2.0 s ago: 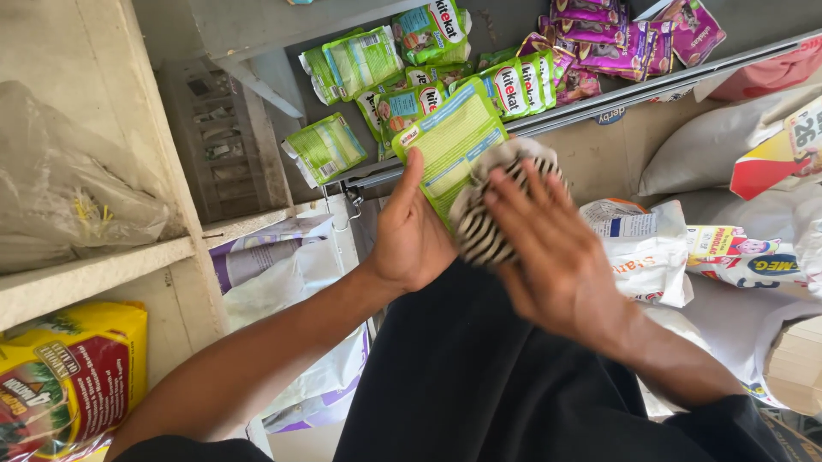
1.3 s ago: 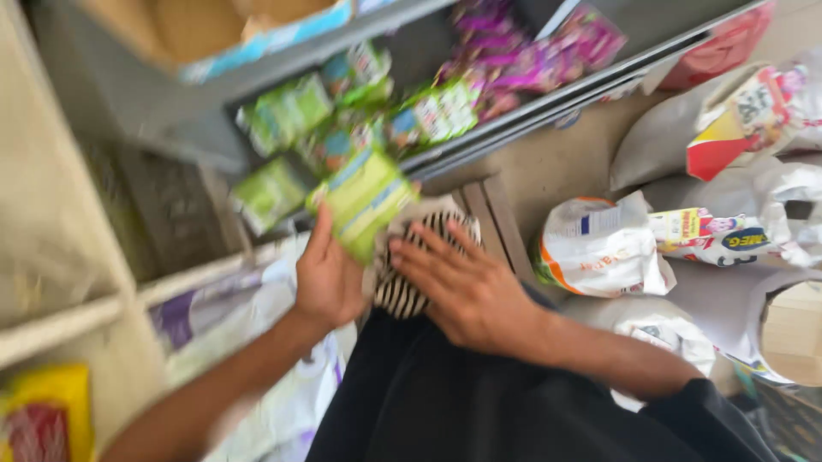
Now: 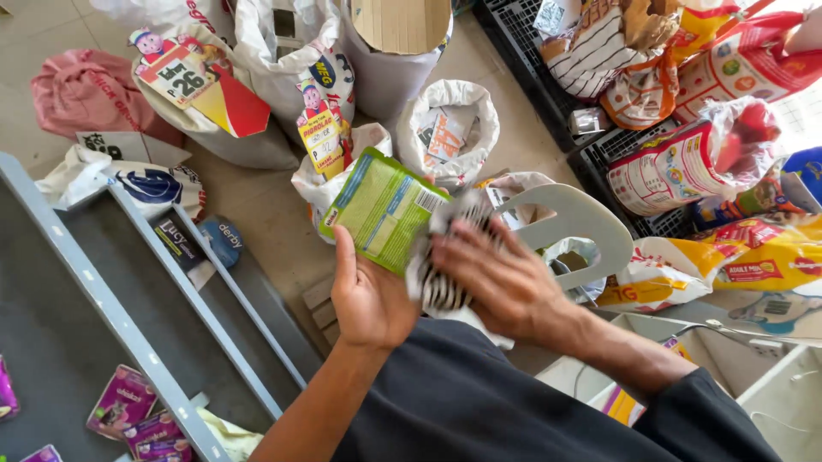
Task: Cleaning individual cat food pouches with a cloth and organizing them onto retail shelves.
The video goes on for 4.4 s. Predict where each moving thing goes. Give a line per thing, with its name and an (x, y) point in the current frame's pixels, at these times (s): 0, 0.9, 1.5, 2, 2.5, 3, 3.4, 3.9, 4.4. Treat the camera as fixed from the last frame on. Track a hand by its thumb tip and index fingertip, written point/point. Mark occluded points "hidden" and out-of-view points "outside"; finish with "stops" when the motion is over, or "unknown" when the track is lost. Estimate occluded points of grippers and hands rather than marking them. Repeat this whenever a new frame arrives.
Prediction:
black-and-white striped cloth: (447, 263) (457, 318) outside outside outside outside outside outside outside
green Kitekat pouch: (383, 212) (310, 364) outside outside outside outside outside outside outside
left hand: (337, 221)/(392, 180) (380, 330)/(465, 292) outside/(277, 450) outside outside outside outside outside outside
right hand: (471, 290)/(439, 256) (452, 361)/(436, 317) outside outside outside outside outside outside outside

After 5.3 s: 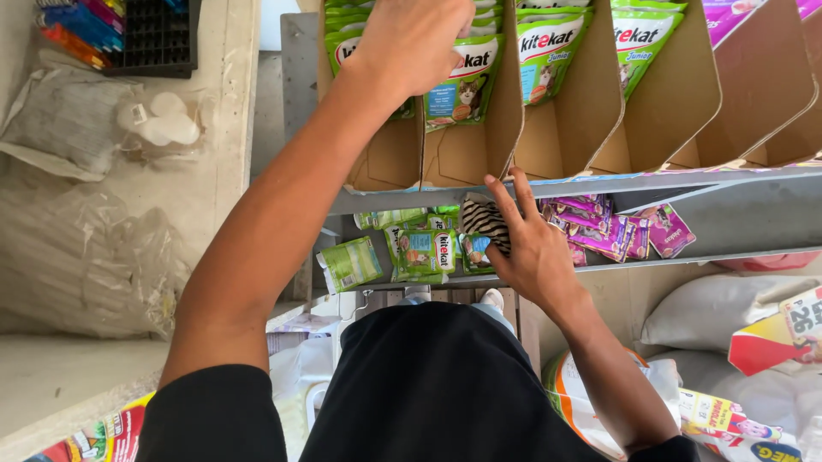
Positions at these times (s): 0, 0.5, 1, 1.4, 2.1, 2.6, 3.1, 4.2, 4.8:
black-and-white striped cloth: (485, 221) (489, 216) (575, 211) (651, 263) (640, 334) (702, 344) (625, 362) outside outside
green Kitekat pouch: (477, 253) (477, 253) (477, 253) (477, 253) (513, 244) (625, 291) (589, 369) outside outside
left hand: (447, 50)/(447, 37) (408, 149)/(385, 172) (421, 237)/(420, 229) (498, 241)/(503, 216) (502, 245)/(492, 240) (582, 290)/(619, 283) (548, 345)/(624, 353) outside outside
right hand: (490, 247)/(492, 178) (499, 244)/(491, 177) (567, 230)/(564, 197) (646, 270)/(662, 248) (658, 310)/(632, 307) (701, 356)/(720, 314) (593, 401)/(620, 354) outside outside

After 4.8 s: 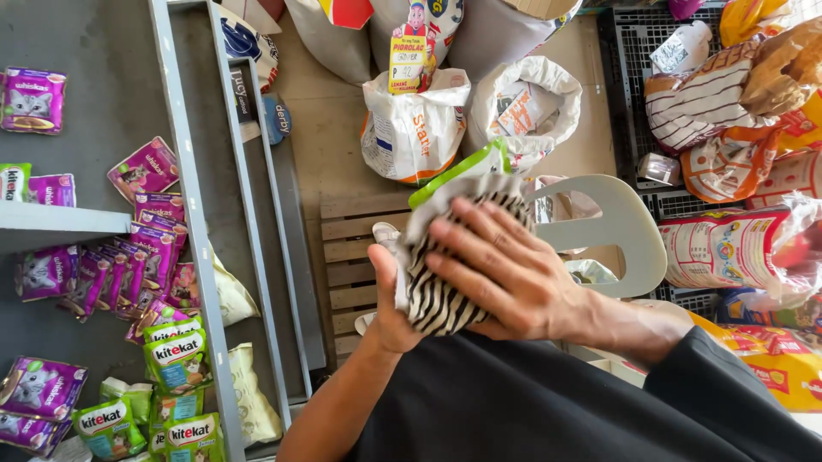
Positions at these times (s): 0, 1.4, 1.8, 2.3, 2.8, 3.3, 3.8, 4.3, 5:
black-and-white striped cloth: (452, 263) (470, 278) (456, 261) (323, 398) outside outside (298, 370) (324, 242) (338, 121)
green Kitekat pouch: (460, 180) (481, 201) (407, 244) (315, 299) (252, 401) (260, 411) (285, 309) (300, 229) (319, 123)
left hand: (369, 252)/(449, 221) (390, 252)/(466, 229) (369, 283)/(456, 242) (264, 414)/(316, 336) outside/(251, 431) outside/(241, 427) (230, 423)/(280, 331) (287, 264)/(340, 215) (279, 129)/(323, 96)
right hand: (460, 273)/(449, 228) (473, 305)/(468, 258) (450, 310)/(442, 254) (363, 408)/(298, 394) outside outside (345, 393)/(274, 372) (349, 282)/(303, 231) (364, 171)/(318, 114)

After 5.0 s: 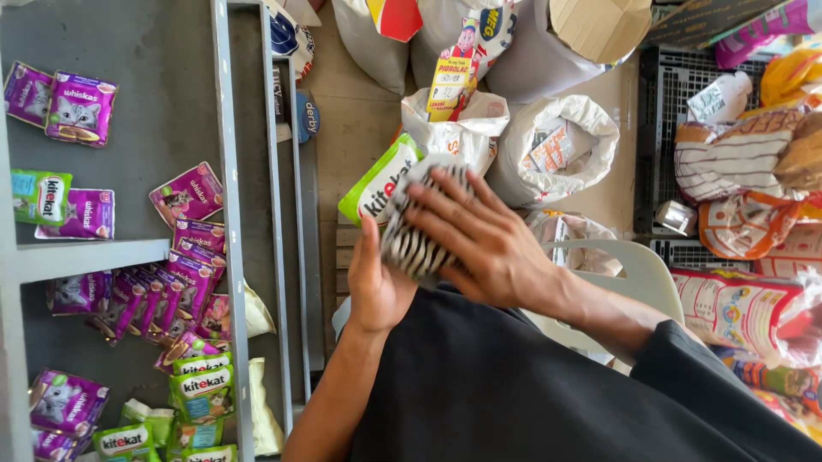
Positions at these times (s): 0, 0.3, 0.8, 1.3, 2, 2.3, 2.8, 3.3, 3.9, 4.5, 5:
black-and-white striped cloth: (424, 225) (412, 255) (399, 384) (451, 441) (543, 444) (531, 442) (470, 449) (420, 449) (370, 458) (400, 461) outside
green Kitekat pouch: (385, 190) (388, 211) (413, 318) (468, 369) (554, 378) (537, 379) (491, 382) (434, 372) (375, 388) (381, 396) (392, 397)
left hand: (360, 218)/(404, 184) (358, 235)/(411, 213) (375, 325)/(434, 322) (433, 372)/(484, 375) (520, 374)/(570, 393) (504, 376)/(548, 387) (457, 377)/(511, 387) (405, 387)/(462, 370) (323, 392)/(410, 356) (327, 392)/(410, 355) (334, 395)/(422, 359)
right hand: (439, 273)/(408, 222) (423, 302)/(402, 248) (397, 421)/(390, 379) outside/(445, 428) outside/(543, 436) outside/(523, 438) outside/(475, 445) outside/(407, 444) outside/(368, 455) outside/(390, 457) outside

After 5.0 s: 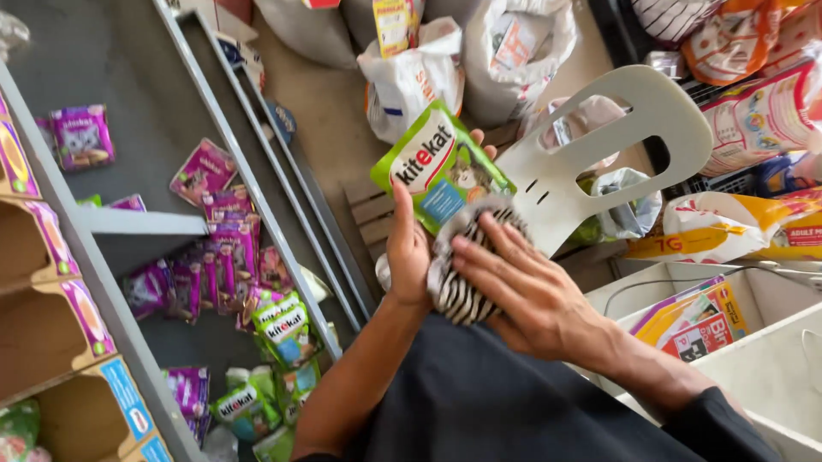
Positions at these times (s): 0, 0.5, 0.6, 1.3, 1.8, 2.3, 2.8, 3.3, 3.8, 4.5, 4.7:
black-and-white striped cloth: (473, 263) (548, 197) (548, 235) (668, 122) (715, 105) (746, 81) (645, 126) (526, 118) (489, 124) (541, 122) (565, 107)
green Kitekat pouch: (439, 171) (493, 148) (527, 138) (625, 86) (683, 56) (682, 82) (640, 73) (497, 82) (468, 211) (494, 93) (511, 104)
left hand: (387, 179)/(452, 132) (451, 156)/(504, 106) (477, 142)/(535, 98) (591, 119)/(650, 104) (609, 98)/(682, 81) (637, 94)/(709, 80) (542, 132)/(620, 105) (418, 124)/(513, 102) (422, 137)/(500, 139) (473, 87)/(453, 57) (480, 101)/(512, 91)
right hand: (489, 295)/(465, 250) (548, 248)/(538, 199) (571, 257)/(546, 217) (662, 147)/(677, 94) (703, 135)/(726, 78) (718, 123)/(741, 66) (638, 154)/(647, 96) (516, 153)/(523, 101) (474, 154)/(484, 101) (514, 127)/(514, 119) (544, 114)/(539, 110)

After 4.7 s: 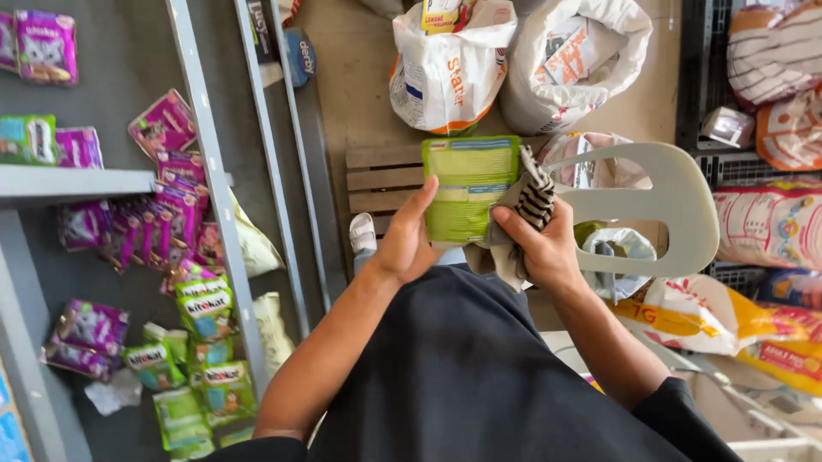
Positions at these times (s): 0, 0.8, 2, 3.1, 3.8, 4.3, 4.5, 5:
black-and-white striped cloth: (524, 212) (447, 258) outside (250, 408) (297, 375) (305, 367) (306, 363) (309, 345)
green Kitekat pouch: (469, 189) (438, 187) (227, 418) outside (275, 413) (283, 406) (284, 403) (285, 387)
left hand: (431, 180)/(477, 174) (404, 253)/(446, 214) (269, 459)/(256, 407) outside outside outside outside outside
right hand: (500, 212)/(499, 203) (459, 303)/(430, 265) (301, 457)/outside (258, 399)/(220, 425) (272, 403)/(267, 402) (279, 395)/(276, 395) (280, 391)/(278, 391) (281, 374)/(279, 374)

